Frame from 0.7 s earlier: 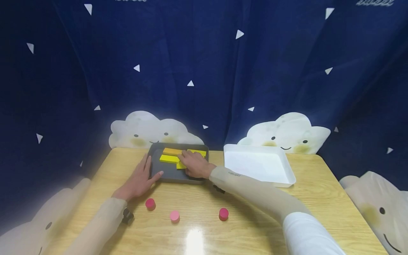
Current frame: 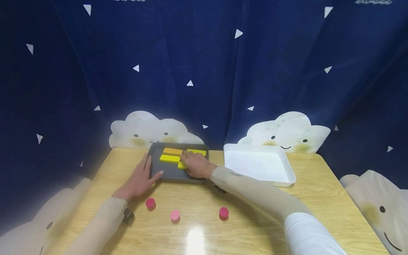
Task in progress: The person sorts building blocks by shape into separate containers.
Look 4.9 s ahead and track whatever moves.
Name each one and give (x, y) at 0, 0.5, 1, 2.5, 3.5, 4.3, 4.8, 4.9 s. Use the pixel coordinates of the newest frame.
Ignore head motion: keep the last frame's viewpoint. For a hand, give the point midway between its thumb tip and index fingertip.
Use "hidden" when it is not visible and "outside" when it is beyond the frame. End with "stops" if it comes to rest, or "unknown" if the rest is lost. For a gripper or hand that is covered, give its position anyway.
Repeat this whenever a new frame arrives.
right hand: (187, 163) (189, 162) (200, 163) (267, 171) (283, 168) stops

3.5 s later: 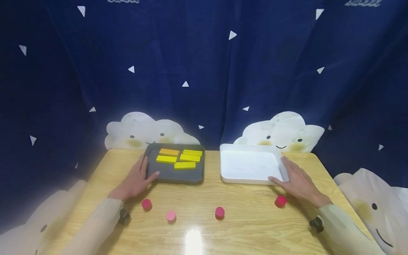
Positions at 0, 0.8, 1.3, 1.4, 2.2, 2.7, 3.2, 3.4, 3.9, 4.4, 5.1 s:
red cylinder block: (147, 205) (147, 205) (147, 205) (147, 205) (147, 205) (147, 205) (147, 203) (146, 203) (150, 199) (158, 191) (177, 174)
left hand: (154, 165) (155, 165) (155, 163) (156, 163) (164, 188) (156, 201) (153, 207) (153, 205) (159, 198) (167, 193) (185, 176)

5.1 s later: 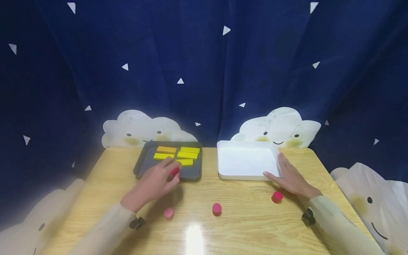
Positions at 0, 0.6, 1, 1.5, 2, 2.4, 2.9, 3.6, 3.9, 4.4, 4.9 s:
red cylinder block: (174, 172) (197, 158) (210, 156) (224, 156) hidden hidden hidden hidden hidden (229, 160) (229, 160)
left hand: (181, 173) (203, 159) (216, 157) (231, 155) (234, 158) (235, 158) (236, 160) (237, 159) (235, 158) (230, 159) (222, 167)

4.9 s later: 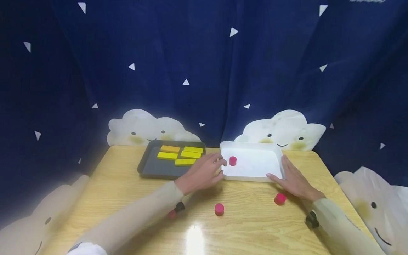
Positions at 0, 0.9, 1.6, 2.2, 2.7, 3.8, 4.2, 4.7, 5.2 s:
pink cylinder block: (171, 214) (171, 214) (171, 214) (172, 212) (171, 211) (172, 207) (177, 202) (188, 196) (196, 188)
left hand: (226, 168) (198, 193) (178, 206) (178, 213) (178, 213) (180, 208) (184, 203) (195, 196) (202, 189)

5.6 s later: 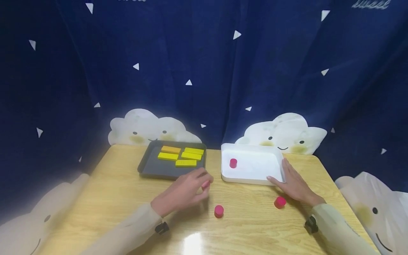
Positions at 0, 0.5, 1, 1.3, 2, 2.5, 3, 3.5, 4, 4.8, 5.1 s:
pink cylinder block: (205, 185) (212, 179) (221, 172) (225, 170) (234, 165) (241, 163) hidden hidden hidden hidden hidden
left hand: (211, 186) (217, 180) (226, 173) (232, 170) (240, 165) (245, 161) (247, 162) stops

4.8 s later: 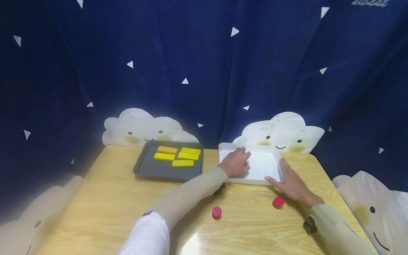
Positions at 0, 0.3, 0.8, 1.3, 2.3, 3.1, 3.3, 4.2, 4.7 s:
left hand: (247, 161) (248, 160) (247, 159) (246, 164) (234, 183) (220, 201) (218, 205) (222, 212) (223, 213)

